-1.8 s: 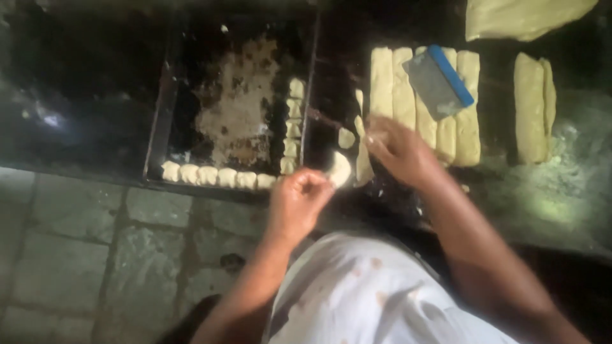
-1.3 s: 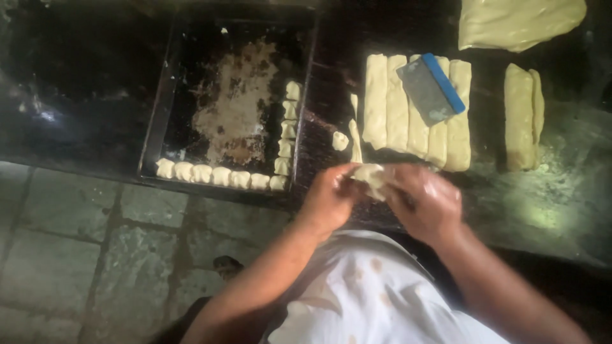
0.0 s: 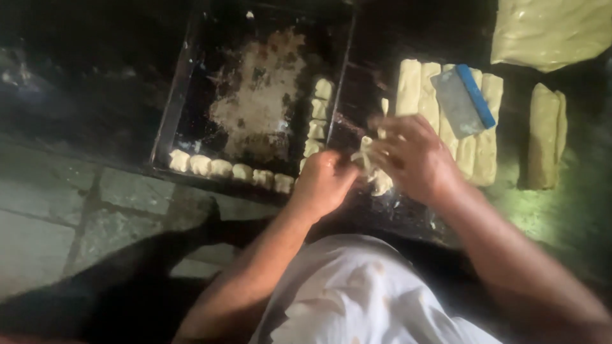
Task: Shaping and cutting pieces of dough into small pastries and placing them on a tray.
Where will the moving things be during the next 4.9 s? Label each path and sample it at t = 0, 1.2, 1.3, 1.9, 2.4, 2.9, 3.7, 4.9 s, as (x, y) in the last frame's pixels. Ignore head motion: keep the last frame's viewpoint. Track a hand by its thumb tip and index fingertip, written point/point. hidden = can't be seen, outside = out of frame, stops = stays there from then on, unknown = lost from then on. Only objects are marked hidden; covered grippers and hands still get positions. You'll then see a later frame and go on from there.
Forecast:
metal dough scraper with blue handle: (463, 100) (463, 100) (463, 100) (442, 83) (459, 88) stops
long dough strip: (489, 136) (489, 136) (489, 136) (489, 136) (498, 219) outside outside (609, 249)
small dough piece: (366, 158) (322, 59) (325, 57) (376, 71) stops
left hand: (359, 166)/(360, 162) (324, 53)/(328, 45) (327, 48)/(330, 41) (394, 207)/(396, 191) (466, 194)/(490, 175) (598, 265)/(595, 241) (542, 255)/(548, 240) (483, 236)/(483, 225)
right hand: (374, 158)/(370, 149) (492, 144)/(493, 127) (513, 135)/(517, 118) (466, 74)/(471, 60) (511, 243)/(516, 217) outside (599, 274)/outside (481, 254)/(502, 228)

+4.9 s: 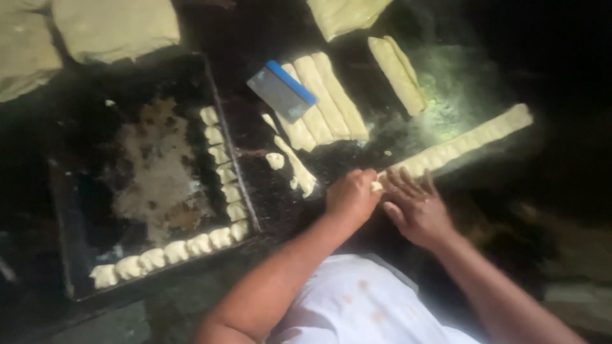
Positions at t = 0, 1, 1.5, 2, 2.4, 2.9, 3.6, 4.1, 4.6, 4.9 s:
metal dough scraper with blue handle: (282, 91) (257, 81) (384, 128) (395, 181) (448, 164) (493, 139) (547, 74) (298, 114) stops
small dough piece: hidden hidden hidden hidden (368, 198) (368, 198) (368, 198) (373, 207) (304, 209) (254, 212)
left hand: (379, 190)/(374, 182) (332, 209)/(324, 197) (338, 205)/(331, 193) (355, 191)/(352, 179) (356, 191)/(351, 180) (366, 186)/(362, 180) (367, 188)/(361, 181) (374, 208)/(370, 199) (310, 213)/(310, 206) (248, 222)/(243, 210)
right hand: (386, 205)/(387, 175) (256, 102)/(264, 45) (381, 127)/(380, 105) (407, 185)/(413, 169) (445, 165)/(450, 155) (503, 138)/(512, 132) (549, 75)/(563, 64) (383, 176)/(367, 164) (347, 215)/(336, 210) (290, 203)/(279, 193)

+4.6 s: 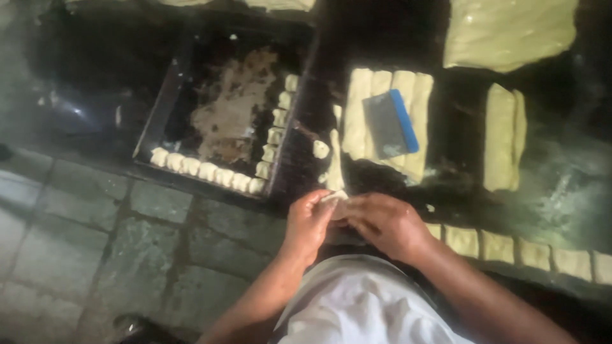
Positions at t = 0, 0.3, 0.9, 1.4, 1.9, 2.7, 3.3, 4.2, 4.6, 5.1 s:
small dough piece: (336, 198) (294, 176) (291, 148) (324, 162) (360, 187) (336, 182) (244, 144) (259, 61) (260, 58) (264, 67)
small dough piece: (419, 232) (419, 232) (419, 232) (419, 232) (419, 232) (419, 232) (419, 232) (419, 232) (419, 232) (392, 234)
left hand: (333, 200)/(338, 195) (280, 176)/(283, 166) (264, 143)/(269, 130) (299, 162)/(310, 157) (337, 183)/(342, 181) (326, 188)/(337, 172) (219, 142)/(217, 114) (252, 56)/(256, 49) (258, 53)/(261, 47) (281, 102)/(284, 100)
right hand: (360, 219)/(352, 207) (324, 183)/(318, 170) (308, 119)/(316, 111) (308, 154)/(312, 144) (355, 184)/(357, 175) (335, 214)/(337, 196) (235, 142)/(226, 128) (308, 116)/(304, 103) (418, 193)/(425, 186) (382, 221)/(393, 212)

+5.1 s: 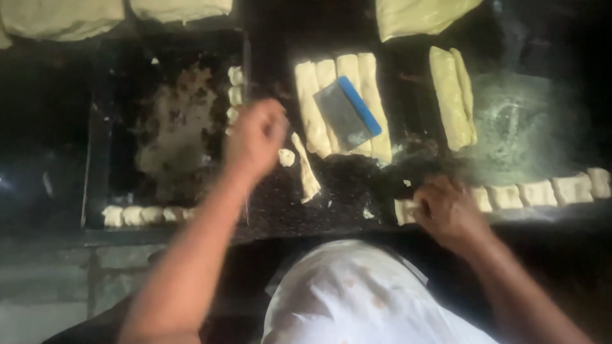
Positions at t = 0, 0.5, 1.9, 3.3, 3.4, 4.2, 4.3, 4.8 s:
small dough piece: (408, 211) (260, 184) (374, 203) (354, 201) (347, 198) (187, 49) (204, 66) (210, 59)
left hand: (278, 118)/(280, 115) (262, 194)/(265, 187) (388, 221)/(388, 208) (355, 216)/(360, 196) (350, 213)/(354, 195) (177, 157)/(171, 137) (172, 134)/(168, 120) (213, 47)/(208, 50)
right hand: (414, 209)/(421, 197) (290, 176)/(284, 162) (385, 197)/(388, 187) (368, 230)/(369, 218) (362, 227)/(361, 216) (198, 38)/(200, 45) (210, 43)/(212, 47) (329, 142)/(327, 135)

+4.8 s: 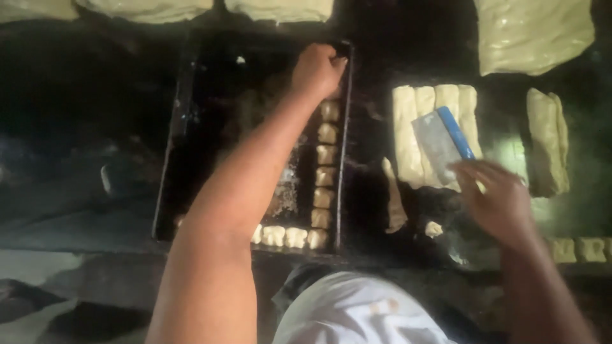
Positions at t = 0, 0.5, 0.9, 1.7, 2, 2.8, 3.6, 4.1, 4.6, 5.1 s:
small dough piece: (337, 69) (328, 67) (327, 71) (326, 78) stops
small dough piece: (521, 247) (521, 247) (521, 247) (355, 205) (388, 214) (432, 225) (411, 223) (372, 229) (298, 213) (288, 220)
left hand: (344, 59)/(334, 60) (327, 55)/(326, 53) (340, 45)/(336, 46) (384, 221)/(379, 203) (411, 235)/(417, 221) (461, 251)/(467, 241) (446, 250)/(448, 236) (373, 251)/(369, 230) (266, 217)/(266, 209) (285, 219)/(288, 212)
right hand: (461, 174)/(456, 166) (565, 244)/(560, 240) (551, 240)/(549, 223) (432, 242)/(433, 235) (420, 240)/(418, 231) (472, 248)/(469, 236) (457, 266)/(463, 252) (385, 239)/(374, 224) (320, 205)/(308, 198) (430, 215)/(428, 207)

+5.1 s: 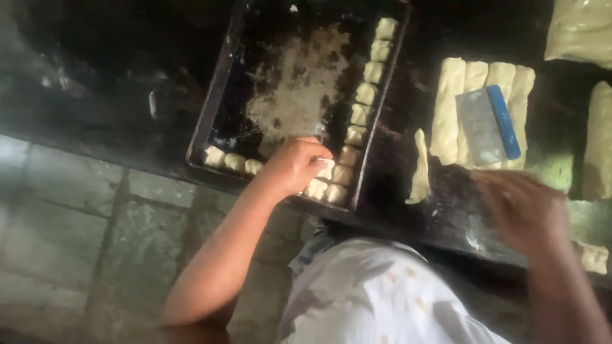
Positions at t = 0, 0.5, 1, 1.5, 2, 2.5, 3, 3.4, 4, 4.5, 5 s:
small dough piece: (325, 169) (317, 162) stops
small dough piece: (593, 258) (593, 258) (586, 258) (397, 156) (412, 162) (473, 193) (494, 230) (517, 240) (469, 204) (421, 192) (313, 138)
left hand: (325, 164)/(329, 158) (317, 155)/(323, 152) (404, 183)/(404, 168) (398, 160)/(394, 157) (410, 162)/(411, 151) (484, 215)/(485, 196) (501, 224)/(510, 218) (536, 260)/(538, 253) (476, 223)/(483, 199) (416, 205)/(417, 195) (275, 142)/(269, 126)
right hand: (479, 184)/(478, 176) outside (589, 266)/(597, 260) (409, 206)/(422, 185) (432, 215)/(433, 202) (496, 192)/(501, 178) (500, 258)/(522, 239) (536, 229)/(527, 215) (487, 239)/(504, 224) (433, 196)/(426, 185) (319, 134)/(317, 127)

